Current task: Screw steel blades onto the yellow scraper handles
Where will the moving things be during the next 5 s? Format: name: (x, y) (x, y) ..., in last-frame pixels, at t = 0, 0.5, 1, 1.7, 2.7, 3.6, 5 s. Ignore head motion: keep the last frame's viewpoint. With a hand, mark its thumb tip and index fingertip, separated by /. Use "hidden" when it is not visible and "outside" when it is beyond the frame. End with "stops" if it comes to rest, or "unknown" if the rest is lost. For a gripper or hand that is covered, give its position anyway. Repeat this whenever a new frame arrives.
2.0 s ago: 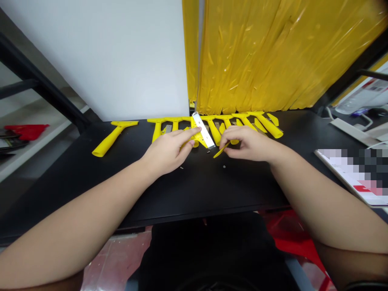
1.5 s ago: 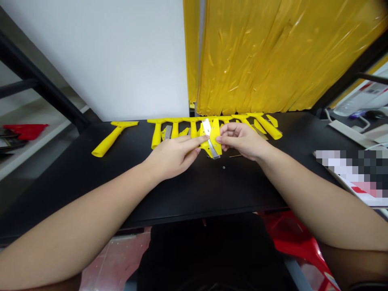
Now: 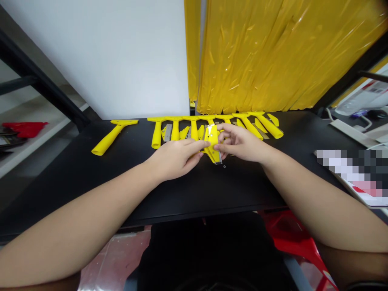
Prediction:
yellow scraper handle: (205, 150) (207, 151) (207, 152) (206, 152) (204, 149) (205, 154) (208, 164)
steel scraper blade: (216, 146) (219, 146) (220, 145) (220, 144) (218, 144) (220, 152) (225, 167)
yellow blade clamp plate: (213, 141) (214, 141) (215, 145) (215, 143) (213, 144) (215, 152) (220, 166)
left hand: (200, 154)/(208, 146) (202, 155)/(210, 148) (202, 155)/(210, 147) (202, 154)/(208, 149) (198, 154)/(209, 152) (199, 160)/(209, 157) (202, 168)/(214, 169)
right hand: (214, 153)/(212, 135) (217, 150)/(208, 143) (215, 156)/(210, 145) (211, 155)/(208, 147) (218, 146)/(223, 151) (226, 158)/(227, 159) (217, 155)/(214, 149)

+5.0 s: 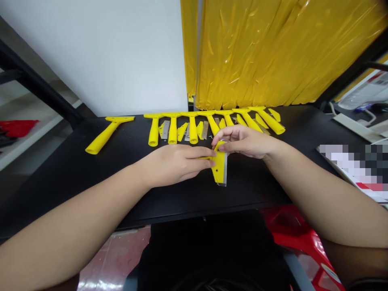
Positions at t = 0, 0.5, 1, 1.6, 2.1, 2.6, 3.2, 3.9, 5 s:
yellow scraper handle: (207, 162) (207, 164) (202, 150) (194, 139) (187, 137) (188, 138) (193, 139) (199, 144) (196, 141)
steel scraper blade: (225, 165) (225, 169) (222, 149) (213, 137) (206, 126) (207, 129) (210, 137) (214, 143) (213, 139)
yellow blade clamp plate: (219, 164) (219, 168) (216, 149) (207, 138) (201, 128) (202, 131) (204, 138) (210, 144) (207, 140)
small steel screw: hidden hidden hidden hidden hidden hidden (214, 142) (208, 147) (208, 148)
left hand: (201, 167)/(213, 167) (202, 170)/(214, 170) (197, 159)/(209, 155) (190, 149)/(201, 146) (186, 141)/(195, 136) (187, 143)/(195, 140) (190, 148)/(198, 145) (193, 152)/(202, 152) (195, 150)/(204, 148)
right hand: (216, 152)/(214, 146) (217, 158)/(214, 151) (216, 132)/(218, 134) (213, 154)/(215, 158) (200, 162)/(189, 158) (199, 165)/(193, 171) (217, 145)/(218, 145) (213, 147)/(211, 149) (211, 149)/(212, 147)

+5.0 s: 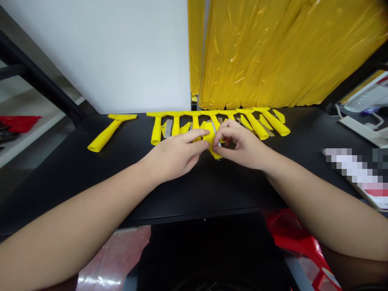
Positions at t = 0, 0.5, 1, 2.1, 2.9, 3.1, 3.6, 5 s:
yellow scraper handle: (200, 141) (201, 139) (201, 138) (183, 135) (186, 144) (185, 149) (187, 151) (188, 151)
steel scraper blade: (217, 139) (219, 134) (218, 134) (203, 125) (216, 131) (216, 127) (216, 127) (219, 135)
yellow blade clamp plate: (212, 140) (213, 136) (213, 135) (198, 127) (210, 134) (210, 131) (211, 130) (213, 138)
small steel screw: (213, 149) hidden hidden hidden (227, 155) stops
small steel screw: hidden hidden hidden (182, 171) (220, 137) (217, 135) (214, 134) hidden
left hand: (199, 150)/(208, 149) (198, 148)/(208, 145) (197, 147)/(207, 143) (184, 138)/(192, 134) (197, 147)/(202, 140) (199, 147)/(201, 138) (201, 146)/(200, 135) (200, 153)/(200, 148)
right hand: (215, 149)/(216, 147) (213, 149)/(221, 136) (211, 144)/(217, 133) (185, 172)/(183, 176) (216, 138)/(220, 139) (217, 134)/(222, 131) (214, 131)/(218, 130) (236, 142)/(237, 141)

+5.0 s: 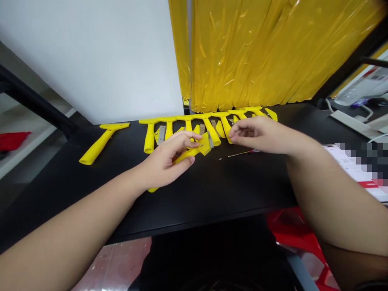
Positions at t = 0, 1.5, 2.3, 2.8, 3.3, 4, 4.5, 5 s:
yellow scraper handle: (181, 159) (176, 165) (171, 158) (174, 159) (173, 158) (174, 158) (173, 159) (177, 153)
steel scraper blade: (210, 141) (203, 133) hidden hidden hidden hidden hidden (201, 127)
yellow blade clamp plate: (205, 144) (199, 137) (191, 127) (190, 127) (189, 126) (189, 125) (189, 126) (196, 132)
small screwdriver: (247, 152) (225, 151) (214, 130) (222, 130) (218, 133) (218, 132) (217, 133) (221, 138)
small steel screw: hidden (204, 138) (195, 128) (195, 126) (194, 126) (194, 125) (194, 126) hidden
left hand: (193, 159)/(193, 155) (193, 152)/(187, 145) (187, 143)/(181, 137) (186, 144)/(181, 136) (186, 143)/(181, 135) (186, 143)/(180, 135) (186, 144)/(179, 137) (190, 154)/(186, 144)
right hand: (230, 146)/(230, 144) (225, 158)/(229, 157) (213, 133)/(220, 132) (216, 134)/(224, 133) (215, 136)/(223, 135) (219, 131)/(224, 138) (215, 136)/(225, 145) (219, 137)/(231, 147)

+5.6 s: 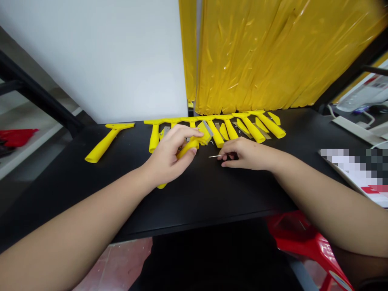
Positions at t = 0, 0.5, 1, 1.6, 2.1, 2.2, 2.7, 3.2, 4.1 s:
yellow scraper handle: (185, 153) (180, 164) (187, 175) (189, 179) (191, 177) (190, 177) (188, 178) (182, 168) (183, 167)
yellow blade clamp plate: (204, 133) (201, 130) (213, 147) (212, 145) (211, 142) (211, 143) (213, 146) (202, 135) (200, 132)
small screwdriver: (227, 156) (227, 156) (231, 140) (231, 140) (229, 136) (228, 136) (226, 138) (231, 133) (224, 140)
small steel screw: (223, 161) (221, 161) (214, 145) (212, 145) (212, 142) (212, 142) (213, 144) (200, 134) (198, 132)
left hand: (193, 151)/(201, 138) (197, 145)/(190, 135) (208, 157)/(205, 145) (210, 157)/(206, 146) (210, 155)/(207, 144) (210, 155)/(207, 144) (212, 157)/(207, 147) (202, 145)/(195, 138) (200, 142)/(193, 135)
right hand: (223, 166)/(221, 164) (231, 165)/(226, 169) (215, 147)/(221, 146) (213, 146)/(220, 147) (208, 143)/(224, 149) (208, 143)/(225, 148) (209, 148)/(223, 149) (222, 141)/(221, 136) (223, 146)/(230, 144)

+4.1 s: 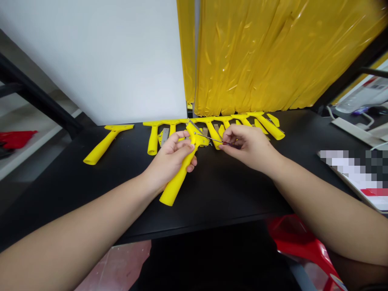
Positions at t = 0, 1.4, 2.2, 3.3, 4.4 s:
yellow scraper handle: (181, 169) (181, 162) (179, 160) (181, 159) (183, 151)
steel scraper blade: (199, 130) hidden hidden hidden (199, 121)
yellow blade clamp plate: (198, 134) (195, 131) (192, 128) (195, 129) (197, 128)
left hand: (198, 144)/(191, 137) (191, 148)/(193, 133) stops
right hand: (221, 148)/(228, 146) (218, 144)/(224, 141) (220, 138)/(225, 146) (223, 132)/(226, 148) (222, 141)/(226, 139)

